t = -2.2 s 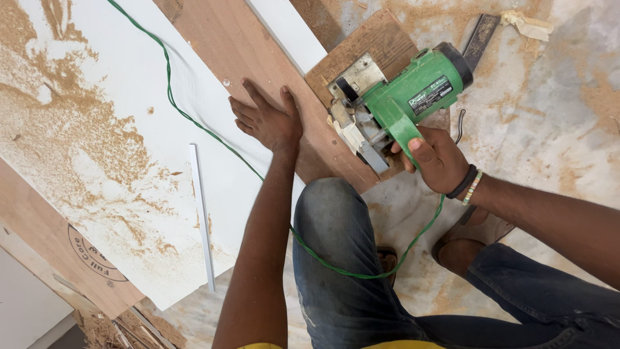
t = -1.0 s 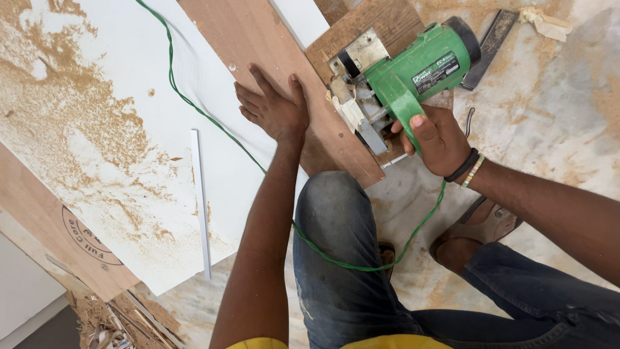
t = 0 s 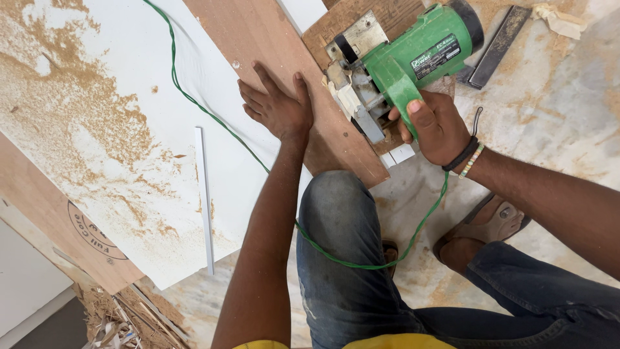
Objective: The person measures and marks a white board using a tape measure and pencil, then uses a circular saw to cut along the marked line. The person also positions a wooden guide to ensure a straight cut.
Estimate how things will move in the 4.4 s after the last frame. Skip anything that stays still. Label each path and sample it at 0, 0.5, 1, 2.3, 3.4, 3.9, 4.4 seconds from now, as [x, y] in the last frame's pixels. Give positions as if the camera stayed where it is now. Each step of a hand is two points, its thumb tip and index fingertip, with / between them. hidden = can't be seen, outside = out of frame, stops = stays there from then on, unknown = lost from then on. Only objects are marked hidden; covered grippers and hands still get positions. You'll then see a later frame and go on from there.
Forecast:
green circular saw: [397, 66] [393, 60] [390, 54] [381, 52] [385, 37] [372, 18] [364, 8]
right hand: [415, 103]/[396, 121] [409, 95]/[391, 115] [406, 88]/[388, 110] [398, 80]/[383, 102] [396, 72]/[384, 98] [388, 66]/[375, 89] [385, 52]/[371, 77]

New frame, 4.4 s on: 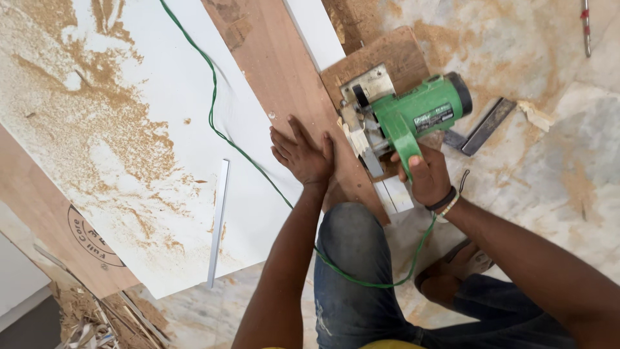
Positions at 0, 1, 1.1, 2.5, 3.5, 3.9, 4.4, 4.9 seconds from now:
green circular saw: [400, 112] [390, 102] [391, 102] [382, 82] [373, 66] [369, 57] [365, 49] [361, 42]
left hand: [327, 134]/[288, 117] [283, 64]/[248, 56] stops
right hand: [415, 156]/[395, 159] [410, 137]/[389, 145] [410, 136]/[389, 145] [403, 114]/[383, 123] [394, 94]/[373, 107] [390, 86]/[370, 100] [385, 74]/[365, 92] [380, 63]/[361, 83]

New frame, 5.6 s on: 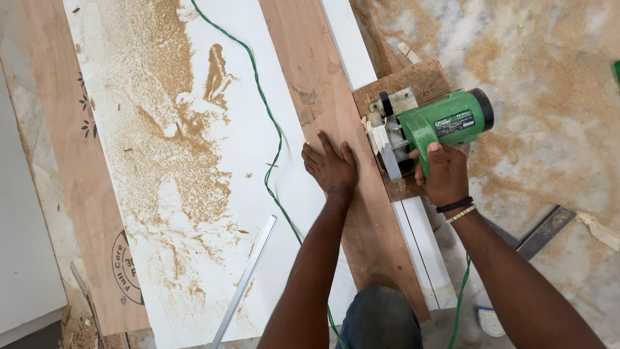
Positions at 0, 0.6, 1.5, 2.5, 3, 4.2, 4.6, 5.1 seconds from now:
green circular saw: [422, 125] [421, 118] [412, 102] [438, 129] [427, 115] [423, 111] [419, 104] [412, 87]
left hand: [345, 145]/[318, 132] [346, 144]/[318, 131] [344, 142]/[316, 126] [337, 133]/[315, 124] [344, 137]/[316, 122] [311, 71]/[282, 71] [308, 73]/[279, 47] [306, 71]/[278, 41]
right hand: [434, 141]/[414, 159] [431, 132]/[412, 150] [431, 125]/[414, 145] [459, 158]/[443, 163] [448, 143]/[434, 151] [440, 139]/[419, 156] [432, 131]/[415, 147] [424, 114]/[408, 133]

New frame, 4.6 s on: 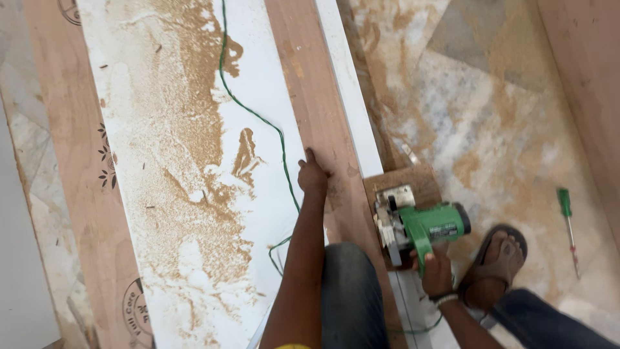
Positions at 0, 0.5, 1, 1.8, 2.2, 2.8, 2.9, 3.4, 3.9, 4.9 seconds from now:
green circular saw: [419, 223] [415, 210] [413, 196] [408, 167] [410, 160] [401, 151] [398, 148] [392, 134] [390, 118] [375, 128]
left hand: [330, 172]/[306, 147] [329, 171]/[307, 144] [335, 170]/[304, 145] [324, 143]/[305, 149] [326, 142]/[304, 149] [323, 145]/[303, 148] [322, 145]/[303, 148] [318, 144]/[300, 147] [321, 144]/[301, 147] [330, 144]/[310, 134]
right hand: [429, 251]/[414, 253] [424, 239]/[410, 242] [422, 229]/[407, 232] [417, 196]/[401, 203] [417, 187]/[403, 198] [413, 175]/[398, 185] [413, 172]/[397, 182] [411, 154]/[399, 163] [404, 135]/[391, 147] [398, 108]/[385, 120]

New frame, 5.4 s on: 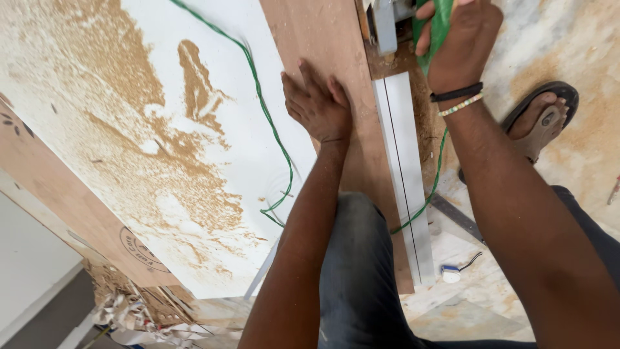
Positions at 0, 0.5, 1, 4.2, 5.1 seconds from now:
green circular saw: [412, 21] outside outside hidden outside
green power cord: [289, 165] [289, 165] [257, 169] outside outside
left hand: [331, 78]/[298, 63] [334, 87]/[299, 70] [261, 178]/[260, 184] [324, 22]/[274, 2] outside
right hand: [474, 3]/[431, 9] outside/[422, 7] outside/[419, 0] unknown

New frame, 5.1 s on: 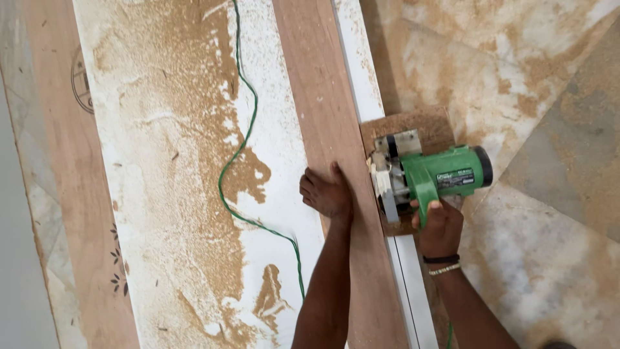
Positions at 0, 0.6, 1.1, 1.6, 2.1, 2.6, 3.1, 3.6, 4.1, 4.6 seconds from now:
green circular saw: [426, 174] [417, 165] [419, 151] [419, 148] [414, 145] [412, 140] [412, 132] [410, 120] [407, 98] [405, 85]
left hand: [335, 164]/[307, 170] [334, 163]/[307, 170] [335, 157]/[305, 162] [336, 159]/[305, 164] [334, 161]/[306, 166] [312, 105]/[294, 104] [313, 105]/[294, 109] [311, 107]/[284, 72] [310, 95]/[289, 28] [310, 97]/[289, 29]
right hand: [437, 199]/[415, 204] [436, 198]/[415, 203] [433, 190]/[412, 197] [432, 182]/[410, 194] [427, 179]/[408, 187] [426, 173]/[407, 181] [423, 163]/[406, 171] [418, 156]/[403, 168] [415, 128]/[401, 152] [412, 111]/[399, 140]

